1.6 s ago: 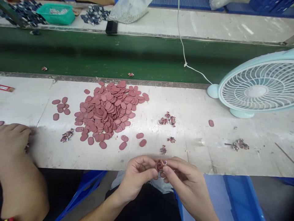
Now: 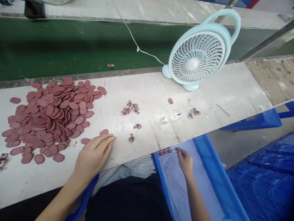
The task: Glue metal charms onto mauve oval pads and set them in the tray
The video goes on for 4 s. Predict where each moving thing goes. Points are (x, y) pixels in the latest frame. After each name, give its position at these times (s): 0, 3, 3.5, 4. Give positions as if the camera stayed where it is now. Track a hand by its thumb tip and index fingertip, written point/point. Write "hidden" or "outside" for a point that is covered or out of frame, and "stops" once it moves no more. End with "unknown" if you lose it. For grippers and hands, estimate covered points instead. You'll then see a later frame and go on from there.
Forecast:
mauve oval pad: (112, 136) (79, 154) (95, 149) (105, 148)
left hand: (111, 145)/(115, 138) (81, 152)/(92, 143) (99, 149)/(105, 140) (112, 145)/(113, 143)
right hand: (178, 149)/(178, 149) (90, 76)/(95, 75) (161, 121)/(151, 122) (178, 116)/(169, 112)

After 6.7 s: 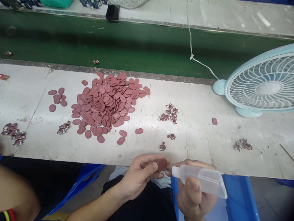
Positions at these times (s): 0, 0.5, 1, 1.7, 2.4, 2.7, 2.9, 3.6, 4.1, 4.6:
clear glue bottle: (201, 180) (202, 151) (209, 145) stops
mauve oval pad: (162, 164) (160, 163) (147, 155) (152, 158) (154, 157) (158, 157) (160, 155) (214, 178) (201, 173) (200, 172)
metal charm: (171, 136) (171, 136) (171, 136) (158, 160) (157, 158) (161, 158) (165, 155) (216, 184) (204, 176) (203, 175)
left hand: (159, 164)/(163, 157) (156, 162)/(161, 156) (144, 154)/(150, 149) (148, 159)/(151, 153) (152, 160)/(153, 163) (156, 159)/(156, 161) (159, 157)/(158, 158) (140, 155)/(141, 153) stops
right hand: (188, 174)/(189, 163) (220, 152)/(208, 145) (187, 148)/(183, 139) (158, 161)/(157, 156) (157, 160)/(156, 156) (162, 158)/(161, 154) (165, 159)/(163, 152) (217, 180)/(216, 179) (199, 170)/(201, 169) (198, 169)/(200, 168)

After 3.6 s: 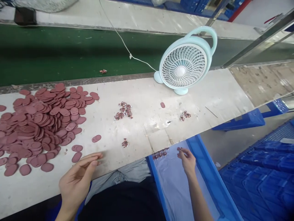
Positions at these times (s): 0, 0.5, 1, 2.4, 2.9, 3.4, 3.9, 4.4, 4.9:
mauve oval pad: (179, 149) (173, 149) (173, 149) hidden hidden hidden hidden hidden hidden
metal charm: (181, 152) (176, 151) (175, 151) hidden hidden hidden hidden hidden hidden
metal charm: (103, 71) (103, 71) (103, 71) (148, 78) hidden hidden hidden hidden hidden
metal charm: hidden hidden hidden hidden outside (63, 74) (108, 114) stops
right hand: (181, 149)/(181, 149) (171, 148)/(173, 146) (170, 148)/(172, 146) (118, 56)/(123, 52) (50, 75)/(54, 71) (76, 86)/(82, 84) (146, 135)/(145, 130) (170, 151)/(172, 150) (166, 149)/(168, 148)

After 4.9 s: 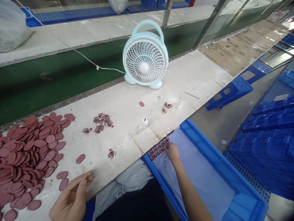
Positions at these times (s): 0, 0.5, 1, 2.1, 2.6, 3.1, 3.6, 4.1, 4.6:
clear glue bottle: (141, 126) (141, 126) (141, 126) (169, 131) (116, 153) (99, 171) (98, 176) (100, 175) (110, 161)
mauve oval pad: (80, 159) (80, 159) (80, 159) (97, 172) (102, 173) (98, 176) stops
left hand: (87, 181)/(85, 178) (86, 182)/(86, 179) (74, 167)/(78, 159) (86, 177)/(92, 166) (92, 179)/(96, 167) (84, 186)/(93, 170) (83, 187)/(92, 171) (82, 188)/(92, 172) (85, 187)/(92, 173)
right hand: (163, 145)/(165, 144) (166, 142)/(168, 142) (147, 125)/(135, 125) (174, 124)/(166, 127) (114, 154)/(113, 154) (92, 173)/(97, 162) (92, 175)/(95, 165) (95, 175)/(95, 165) (105, 161)/(104, 154)

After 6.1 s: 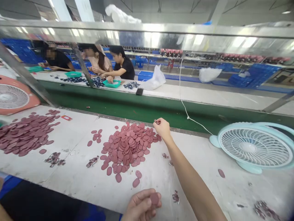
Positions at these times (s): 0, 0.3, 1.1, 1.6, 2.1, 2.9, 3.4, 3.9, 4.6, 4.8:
mauve oval pad: (154, 198) (159, 194) (170, 207) (171, 207) (172, 206) outside outside outside hidden hidden
metal charm: (157, 122) (167, 182) (172, 198) (172, 197) (172, 196) outside outside outside hidden hidden
mauve oval pad: (138, 174) (138, 174) (138, 174) (138, 174) (138, 174) (136, 180) (141, 183) (148, 185) (173, 220) (176, 219)
left hand: (153, 198)/(154, 191) (158, 195)/(159, 188) (170, 214)/(169, 213) (171, 212)/(171, 213) (172, 212)/(172, 212) (143, 179)/(143, 174) unknown
right hand: (154, 120)/(154, 121) (168, 188)/(164, 185) (172, 210)/(169, 206) (174, 212)/(174, 211) (175, 210)/(173, 205) outside outside outside (248, 220)/(219, 201) (236, 203)/(222, 194)

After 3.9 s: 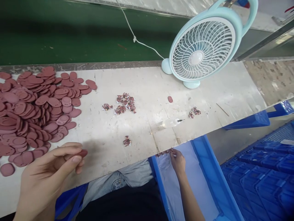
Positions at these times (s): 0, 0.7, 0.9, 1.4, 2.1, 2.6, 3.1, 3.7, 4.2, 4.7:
clear glue bottle: (168, 124) (168, 124) (167, 126) (156, 162) (146, 168) (137, 173) (149, 126) (141, 127) stops
mauve oval pad: (81, 153) (117, 167) (120, 164) (117, 165) (116, 164) (116, 164) (106, 161) (96, 161) (105, 167) (105, 166)
metal charm: (127, 141) (127, 141) (127, 141) (127, 141) (127, 141) (127, 141) (127, 141) (126, 145) (114, 164) (114, 163)
left hand: (80, 155)/(78, 150) (112, 167)/(118, 158) (115, 166)/(121, 156) (110, 168)/(120, 156) (111, 168)/(119, 155) (110, 167)/(119, 155) (101, 163)/(107, 153) (91, 162)/(98, 153) (99, 172)/(104, 160) (104, 171)/(103, 175)
right hand: (170, 151)/(172, 150) (183, 128)/(164, 125) (176, 121)/(165, 119) (138, 165)/(141, 153) (133, 166)/(138, 154) (131, 170)/(136, 156) (155, 128)/(152, 120) (124, 147)/(121, 144) (109, 170)/(105, 165) (109, 169)/(107, 164)

